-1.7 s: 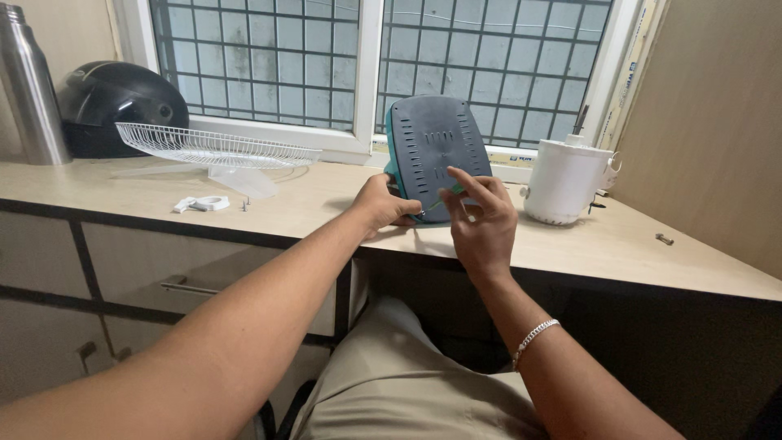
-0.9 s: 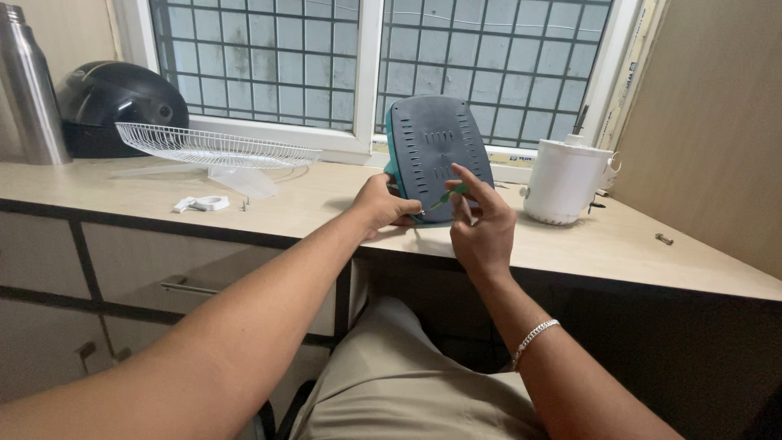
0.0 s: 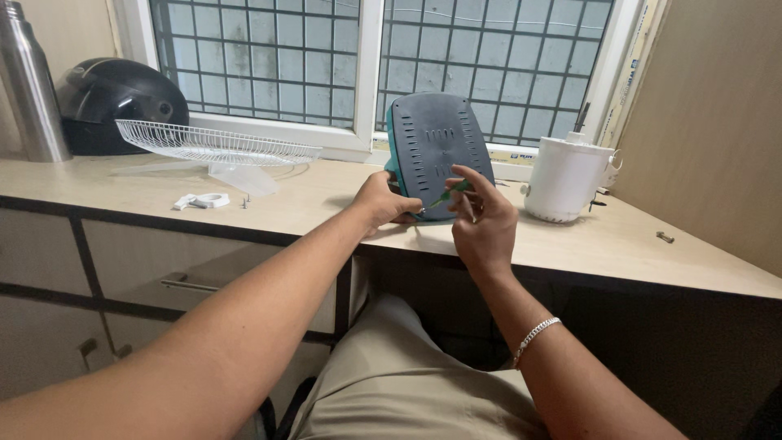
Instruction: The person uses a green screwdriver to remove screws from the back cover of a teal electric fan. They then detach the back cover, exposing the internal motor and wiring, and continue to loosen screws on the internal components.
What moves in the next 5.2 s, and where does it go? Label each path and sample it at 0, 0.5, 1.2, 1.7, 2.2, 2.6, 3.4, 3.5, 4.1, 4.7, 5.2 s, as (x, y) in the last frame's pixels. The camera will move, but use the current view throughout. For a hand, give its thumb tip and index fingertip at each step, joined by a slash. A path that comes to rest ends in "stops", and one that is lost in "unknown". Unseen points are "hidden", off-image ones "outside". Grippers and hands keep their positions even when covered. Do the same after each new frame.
green screwdriver: (450, 192) (452, 192) (454, 192) (455, 192) (454, 190) (454, 190) (454, 191) (454, 191) (458, 190) (523, 196) (528, 203)
left hand: (421, 206)/(412, 187) (421, 206)/(412, 194) (426, 205)/(406, 191) (425, 210)/(421, 200) (425, 208)/(416, 196) (426, 206)/(412, 193) (427, 206)/(410, 190) (427, 207)/(411, 191) (426, 207)/(409, 188) (423, 208)/(418, 192) (422, 203)/(420, 194)
right hand: (455, 197)/(453, 171) (455, 194)/(452, 164) (441, 195)/(449, 167) (449, 193)/(452, 165) (446, 193)/(461, 159) (445, 192)/(453, 166) (454, 193)/(459, 160) (452, 193)/(455, 161) (447, 193)/(460, 160) (531, 175)/(532, 192) (524, 190)/(529, 205)

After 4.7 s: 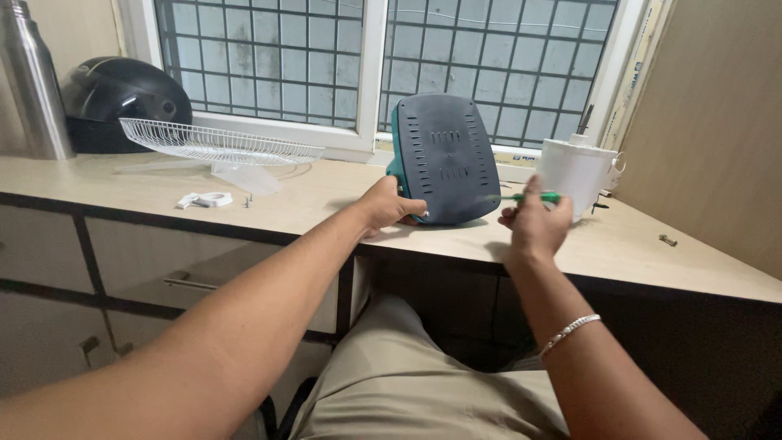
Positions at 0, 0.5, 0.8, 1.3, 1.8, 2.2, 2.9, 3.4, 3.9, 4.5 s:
green screwdriver: (527, 198) (531, 205) (528, 207) (499, 204) (459, 194) (462, 194) (456, 194) (454, 194) (457, 192) (450, 187)
left hand: (426, 209)/(421, 194) (425, 204)/(423, 195) (425, 203)/(423, 194) (420, 201)/(398, 168) (420, 202)/(420, 169) (420, 211)/(428, 190) (422, 212)/(422, 198) (419, 209)/(427, 197) stops
right hand: (535, 177)/(535, 194) (527, 192)/(532, 207) (523, 194)/(528, 208) (495, 183)/(496, 206) (461, 171)/(463, 199) (462, 167)/(468, 198) (454, 170)/(465, 199) (450, 169)/(460, 198) (457, 165)/(464, 195) (451, 164)/(450, 186)

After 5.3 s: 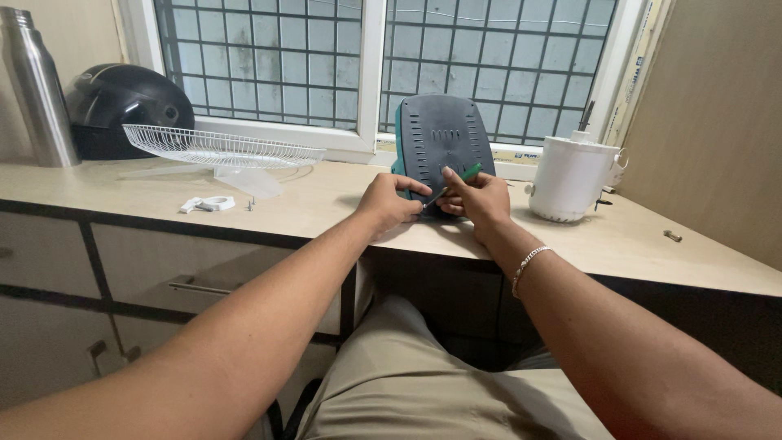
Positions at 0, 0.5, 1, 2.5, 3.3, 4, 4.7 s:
right hand: (448, 171)/(449, 185) (449, 175)/(449, 190) (456, 170)/(457, 188) (457, 182)/(457, 195) (471, 180)/(469, 184) (462, 182)/(461, 182) (460, 183)/(463, 167)

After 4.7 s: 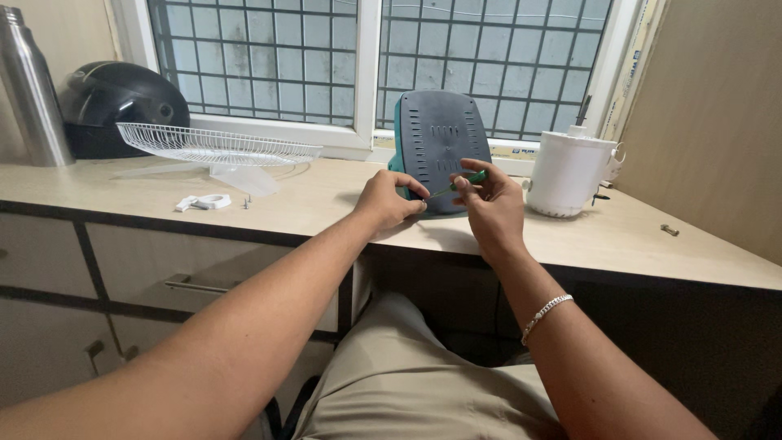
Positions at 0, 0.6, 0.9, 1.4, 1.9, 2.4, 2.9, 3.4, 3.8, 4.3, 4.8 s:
green screwdriver: (462, 185) (466, 184) (474, 191) (470, 183) (425, 224) (439, 221) stops
small silver screw: hidden hidden (427, 202) (420, 189) (402, 186) (385, 183) (332, 182) (236, 195) (243, 202) (240, 204) (238, 206)
left hand: (423, 208)/(424, 197) (424, 208)/(422, 200) (427, 204)/(423, 199) (424, 192)/(420, 189) (381, 176)/(385, 181) (391, 183)/(388, 187) (335, 183)/(326, 183) (237, 197)/(236, 191) (239, 206)/(240, 202) (231, 187)/(228, 193) (390, 159)/(365, 165)
right hand: (456, 179)/(459, 162) (466, 173)/(468, 167) (484, 167)/(477, 185) (480, 185)/(468, 188) (435, 222)/(430, 221) (421, 208)/(420, 203) (339, 210)/(339, 204) (272, 209)/(270, 184) (273, 215)/(272, 188) (284, 216)/(289, 189) (392, 187)/(386, 182)

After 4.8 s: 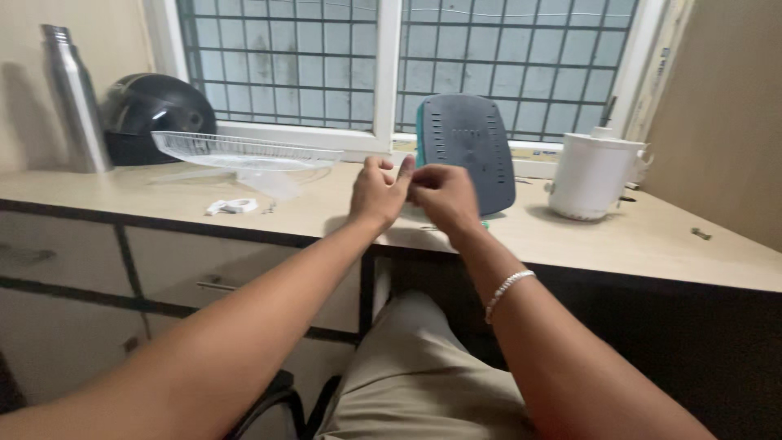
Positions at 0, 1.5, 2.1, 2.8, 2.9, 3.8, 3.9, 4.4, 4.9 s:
teal fan base with dark vented cover: (466, 153) (447, 152) (449, 151) (447, 154) (447, 155) (456, 153) stops
white fan motor housing: (594, 176) (594, 168) (589, 164) (569, 164) stops
metal bolt: (701, 233) (701, 233) (701, 233) (701, 233) (701, 233) (549, 202) (521, 186) (387, 184) hidden
left hand: (412, 161)/(386, 168) (414, 187)/(395, 176) (416, 186)/(395, 175) (415, 188)/(395, 177) (415, 188)/(395, 177) (414, 172)/(386, 161) (416, 170)/(398, 162) (379, 179)/(386, 172) (293, 191)/(287, 184)
right hand: (414, 189)/(408, 184) (542, 195)/(602, 200) (559, 196)/(580, 194) (545, 198)/(549, 206) (559, 199)/(561, 206) (545, 209)/(548, 207) (514, 187)/(516, 180) (391, 188)/(395, 171) (345, 220)/(344, 211)

